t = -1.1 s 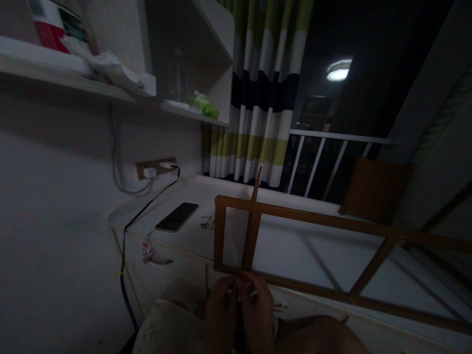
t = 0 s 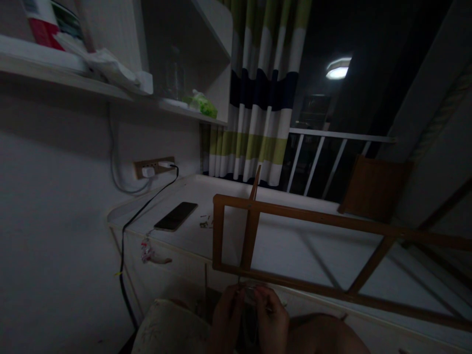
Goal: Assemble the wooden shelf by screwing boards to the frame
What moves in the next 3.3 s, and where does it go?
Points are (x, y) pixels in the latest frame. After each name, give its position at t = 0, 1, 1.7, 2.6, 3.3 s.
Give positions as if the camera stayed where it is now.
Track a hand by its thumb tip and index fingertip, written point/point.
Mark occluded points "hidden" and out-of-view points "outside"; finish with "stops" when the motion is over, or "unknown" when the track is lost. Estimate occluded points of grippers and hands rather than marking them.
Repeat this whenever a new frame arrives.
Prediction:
small metal hex key: (246, 288) (240, 285) (231, 280) (239, 282) (244, 284)
left hand: (242, 294)/(244, 289) (235, 298)/(241, 287) (224, 289)/(226, 276) (236, 286)/(240, 280) (236, 290)/(234, 285)
right hand: (258, 294)/(255, 291) (251, 299)/(246, 294) (242, 291)/(234, 287) (246, 288)/(243, 280) (257, 290)/(252, 285)

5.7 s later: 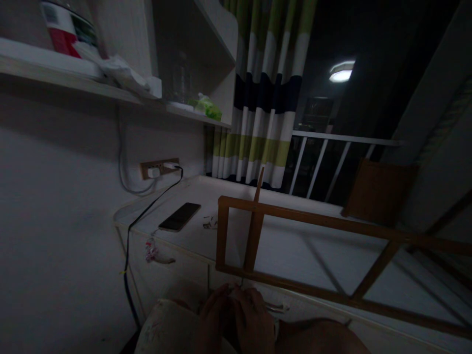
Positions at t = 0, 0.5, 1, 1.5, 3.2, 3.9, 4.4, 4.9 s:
small metal hex key: (237, 286) (230, 286) (236, 280) (247, 282) (242, 286) (241, 285) (236, 285) hidden
right hand: (239, 303)/(233, 288) (242, 295)/(234, 286) (239, 285)/(234, 283) (248, 284)/(247, 289) unknown

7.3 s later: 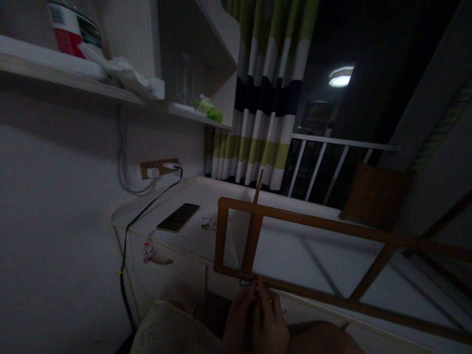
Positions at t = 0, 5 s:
right hand: (260, 303)/(257, 282) (239, 271)/(259, 254)

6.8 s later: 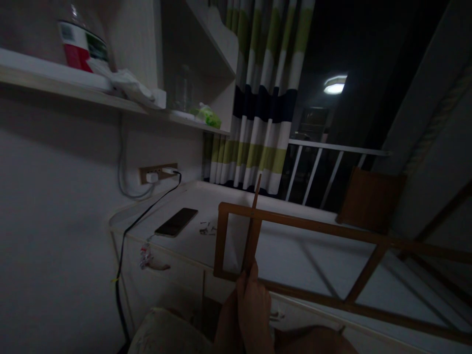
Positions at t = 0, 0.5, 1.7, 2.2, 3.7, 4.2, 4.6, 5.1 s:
right hand: (247, 278)/(254, 266) (244, 275)/(252, 266) (248, 272)/(257, 259) (249, 273)/(258, 259) (245, 270)/(253, 256) (243, 276)/(253, 260) (244, 274)/(239, 275) (245, 272)/(239, 280)

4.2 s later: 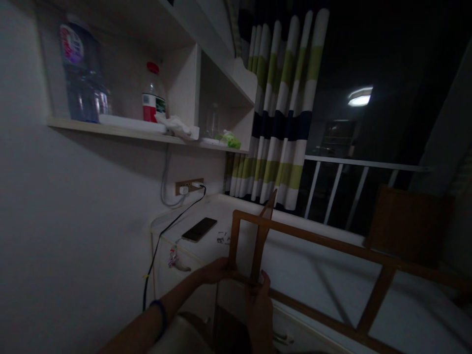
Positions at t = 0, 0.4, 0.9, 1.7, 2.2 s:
left hand: (238, 277)/(235, 277) (239, 274)/(237, 274) (239, 274)/(237, 274) (239, 270)/(237, 271) (239, 271)/(239, 268)
right hand: (251, 286)/(262, 272) (252, 284)/(249, 285) (253, 282)/(248, 290) (242, 293)/(239, 304) (243, 297)/(241, 311)

